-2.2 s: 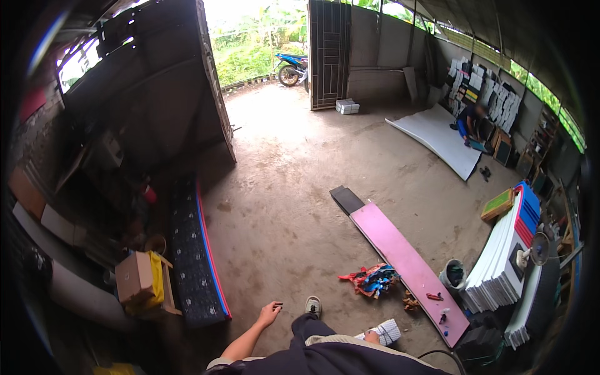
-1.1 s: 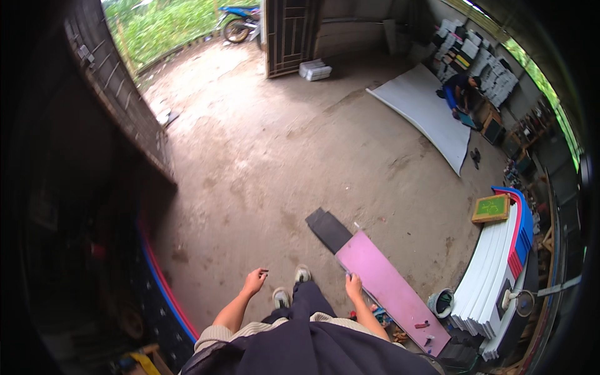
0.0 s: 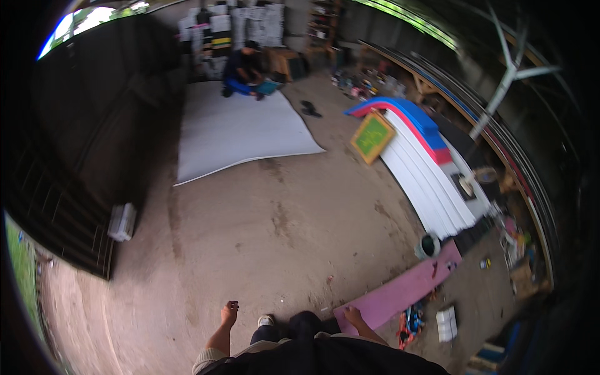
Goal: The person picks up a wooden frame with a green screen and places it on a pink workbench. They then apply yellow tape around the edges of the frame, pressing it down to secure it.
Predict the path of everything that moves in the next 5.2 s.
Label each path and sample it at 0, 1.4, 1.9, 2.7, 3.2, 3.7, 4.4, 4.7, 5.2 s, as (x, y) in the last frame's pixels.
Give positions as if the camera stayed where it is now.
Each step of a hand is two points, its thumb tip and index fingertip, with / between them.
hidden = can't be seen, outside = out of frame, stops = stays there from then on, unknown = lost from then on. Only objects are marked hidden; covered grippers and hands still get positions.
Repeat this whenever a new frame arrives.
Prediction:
wooden screen frame with dark green mesh: hidden (387, 129) (387, 129) (387, 129) (387, 129) (377, 132) (373, 132) (367, 133) (373, 131)
left hand: (237, 302)/(236, 302) (341, 159)/(340, 161) (365, 142)/(364, 144) (370, 129)/(368, 131) (376, 130)/(371, 130) (374, 132)/(365, 126) (379, 130)/(370, 123) (379, 129)/(371, 120) (376, 124)/(369, 117)
right hand: (342, 309)/(345, 309) (401, 186)/(398, 187) (411, 164)/(409, 166) (389, 129)/(390, 127) (388, 130)/(385, 128) (388, 126)/(388, 122) (384, 130)/(386, 123) (379, 130)/(381, 127) (382, 120)/(382, 123)

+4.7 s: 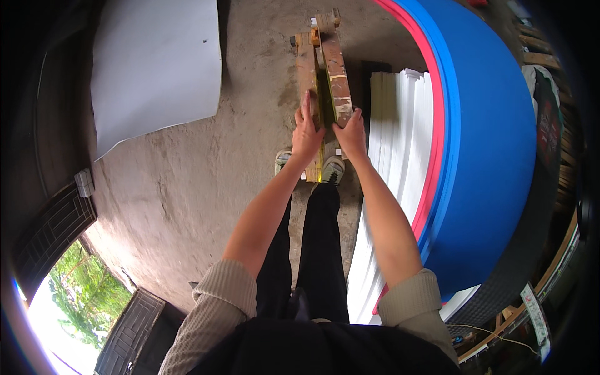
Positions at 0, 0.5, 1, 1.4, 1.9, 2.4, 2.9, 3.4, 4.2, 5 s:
wooden screen frame with lime-green mesh and yellow edges: (310, 103) (297, 107) (257, 129) (202, 154) (132, 222) (134, 274) (160, 309) (178, 321) (210, 356) outside
wooden screen frame with dark green mesh: (334, 80) (334, 96) (322, 145) (243, 140) (125, 203) (104, 264) (116, 302) (137, 329) (178, 362) outside
left hand: (323, 127)/(305, 92) (297, 128)/(283, 95) (245, 163)/(228, 113) (175, 203)/(144, 162) (111, 264)/(86, 246) (124, 301)/(111, 297) (152, 328)/(148, 332) (173, 338)/(171, 341) (209, 369)/(211, 373) outside
right hand: (334, 123)/(354, 106) (330, 121)/(344, 115) (297, 149)/(321, 140) (207, 219)/(229, 179) (84, 244)/(94, 215) (89, 268)/(93, 263) (110, 301)/(111, 297) (130, 326)/(131, 323) (177, 361)/(177, 358) outside

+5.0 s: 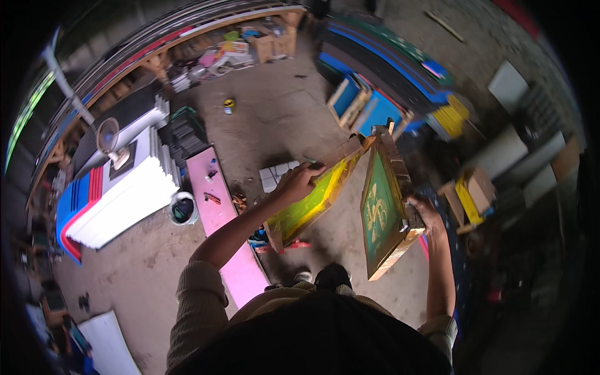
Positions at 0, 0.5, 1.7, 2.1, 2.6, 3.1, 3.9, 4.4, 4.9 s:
wooden screen frame with lime-green mesh and yellow edges: (311, 197) (292, 149) (198, 117) (197, 125) (198, 128) (197, 131) (197, 113) (188, 110) (189, 115)
wooden screen frame with dark green mesh: (386, 204) (348, 116) (215, 86) (204, 96) (193, 110) (191, 114) (185, 110) stops
left hand: (311, 188)/(322, 169) (284, 141)/(285, 128) (197, 121)/(195, 114) (203, 129)/(197, 123) (204, 131)/(198, 127) (204, 132)/(199, 129) (199, 116)/(194, 110) (170, 131)/(160, 138) (175, 129)/(169, 134)
right hand: (403, 202)/(400, 199) (357, 106)/(353, 109) (209, 72)/(212, 77) (203, 95)/(204, 97) (195, 120)/(196, 119) (192, 122)/(191, 121) (205, 108)/(194, 110) (196, 99)/(187, 96) (204, 102)/(197, 98)

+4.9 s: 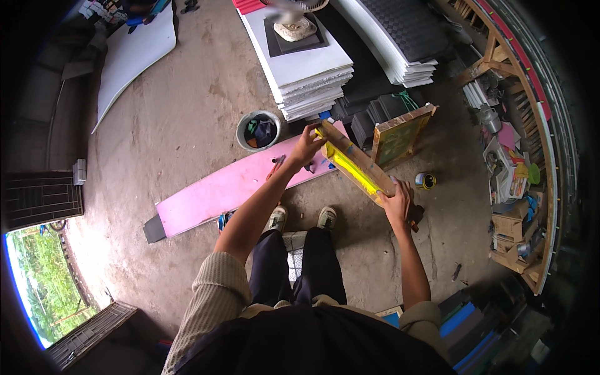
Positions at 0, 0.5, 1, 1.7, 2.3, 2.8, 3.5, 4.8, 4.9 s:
wooden screen frame with lime-green mesh and yellow edges: (354, 165) (329, 137) (324, 132) (345, 130) (340, 140) (347, 133) (350, 136) (346, 131) (346, 131)
small blue cloth scrap: (332, 166) (332, 166) (332, 166) (332, 166) (332, 166) (332, 166) hidden (320, 166) (313, 168)
left hand: (325, 139)/(320, 126) (305, 137)/(301, 118) (310, 134)/(297, 112) (321, 133)/(316, 116) (312, 164)/(318, 156) (318, 175)/(323, 165) (326, 171)/(327, 158) (303, 179)/(302, 171) (301, 169)/(299, 160)
right hand: (382, 193)/(393, 177) (359, 172)/(366, 157) (355, 155)/(361, 141) (373, 125)/(374, 115) (350, 161)/(350, 155) (341, 176)/(339, 172) (332, 170)/(332, 168) (321, 162)/(322, 157) (315, 164)/(315, 157)

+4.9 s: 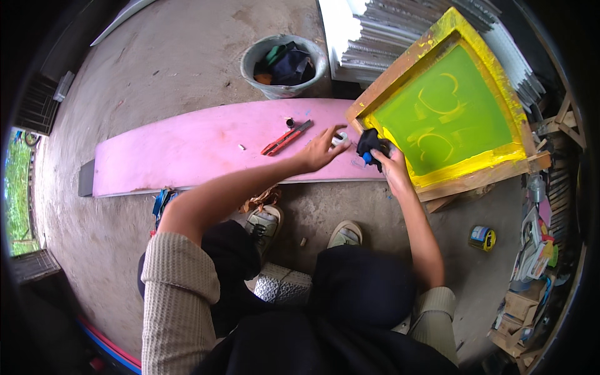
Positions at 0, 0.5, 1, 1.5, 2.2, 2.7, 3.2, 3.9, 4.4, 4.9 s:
wooden screen frame with lime-green mesh and yellow edges: (445, 117) (445, 117) (445, 117) (450, 113) (451, 115) (446, 114) (447, 115) (458, 121) (456, 133) (460, 137)
small black cloth: (372, 145) (321, 114) (391, 157) (499, 129) (422, 95) (449, 102) (470, 127) (541, 119) (530, 143) (488, 53)
small blue cloth scrap: (367, 157) (297, 126) (304, 159) (304, 159) (304, 159) (304, 159) (304, 159) (304, 159) (304, 159) hidden
left hand: (349, 148)/(346, 132) (300, 133)/(296, 108) (316, 142)/(315, 128) (368, 107)/(371, 78) (363, 110)/(366, 89) (366, 112)/(362, 91) (360, 112)/(358, 95) (421, 65)/(414, 35) (458, 21)/(448, 17) (439, 10)/(443, 17)
right hand: (374, 149)/(377, 138) (333, 122)/(332, 115) (395, 161)/(394, 156) (494, 129)/(505, 134) (426, 108)/(425, 85) (440, 120)/(440, 103) (447, 140)/(462, 127) (532, 122)/(533, 115) (515, 143)/(523, 135) (472, 68)/(480, 53)

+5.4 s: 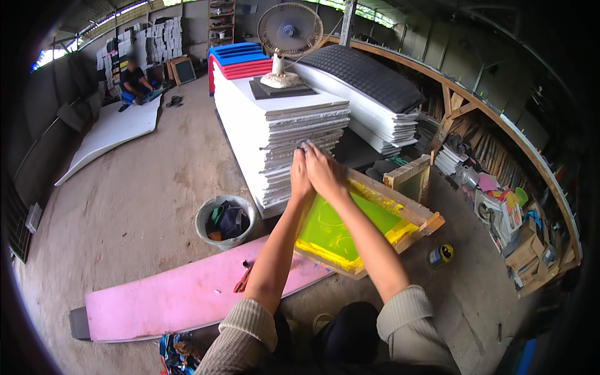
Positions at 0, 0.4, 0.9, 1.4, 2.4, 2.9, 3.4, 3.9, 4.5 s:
small black cloth: (306, 145) (312, 154) (330, 179) (327, 170) (391, 190) (412, 190) (421, 191) (430, 173) (417, 191)
left hand: (302, 152)/(309, 149) (302, 152)/(308, 153) (295, 156)/(305, 155) (298, 158)/(298, 154) (375, 184)/(367, 172) (380, 188)/(364, 170) stops
right hand: (311, 156)/(310, 145) (316, 170)/(312, 154) (343, 193)/(333, 176) (325, 180)/(329, 167) (396, 202)/(393, 186) (403, 197)/(411, 188) (412, 198)/(411, 198) (427, 177)/(428, 173) (404, 196)/(406, 198)

